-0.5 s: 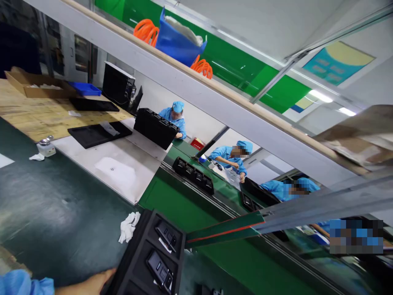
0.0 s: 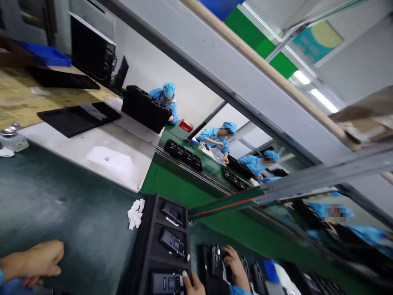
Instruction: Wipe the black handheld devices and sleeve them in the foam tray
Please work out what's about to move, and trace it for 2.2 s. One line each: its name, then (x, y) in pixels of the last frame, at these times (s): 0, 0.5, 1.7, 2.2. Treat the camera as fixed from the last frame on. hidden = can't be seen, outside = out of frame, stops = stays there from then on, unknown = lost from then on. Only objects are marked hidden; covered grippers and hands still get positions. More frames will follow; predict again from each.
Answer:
black foam tray of handheld devices: hidden (154, 271) (153, 259) hidden

